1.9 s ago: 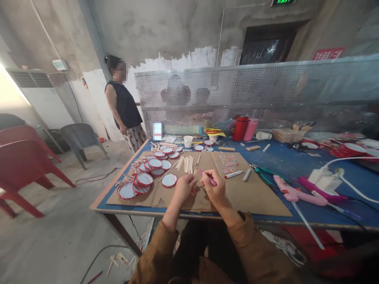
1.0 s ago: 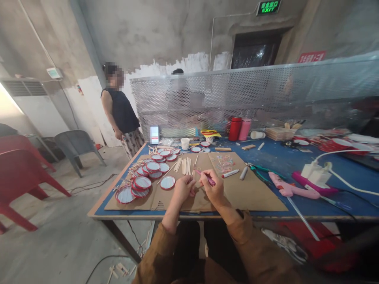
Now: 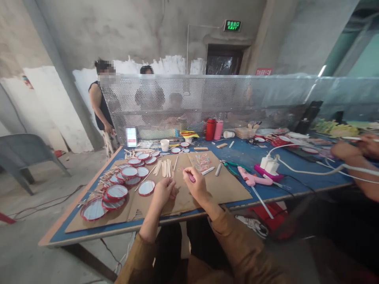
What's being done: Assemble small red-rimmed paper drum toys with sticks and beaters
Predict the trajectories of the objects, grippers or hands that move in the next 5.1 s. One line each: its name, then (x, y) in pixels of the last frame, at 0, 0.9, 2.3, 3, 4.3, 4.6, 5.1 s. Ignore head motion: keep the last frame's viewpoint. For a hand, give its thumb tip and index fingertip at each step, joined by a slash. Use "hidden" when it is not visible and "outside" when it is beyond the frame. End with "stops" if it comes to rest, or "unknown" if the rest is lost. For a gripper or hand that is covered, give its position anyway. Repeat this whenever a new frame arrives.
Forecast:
pink marker: (190, 176) hidden (219, 168) stops
white marker with red end: (208, 170) (200, 170) (184, 178) stops
right hand: (185, 173)/(184, 174) (205, 169)/(202, 169) (180, 176)/(180, 176) stops

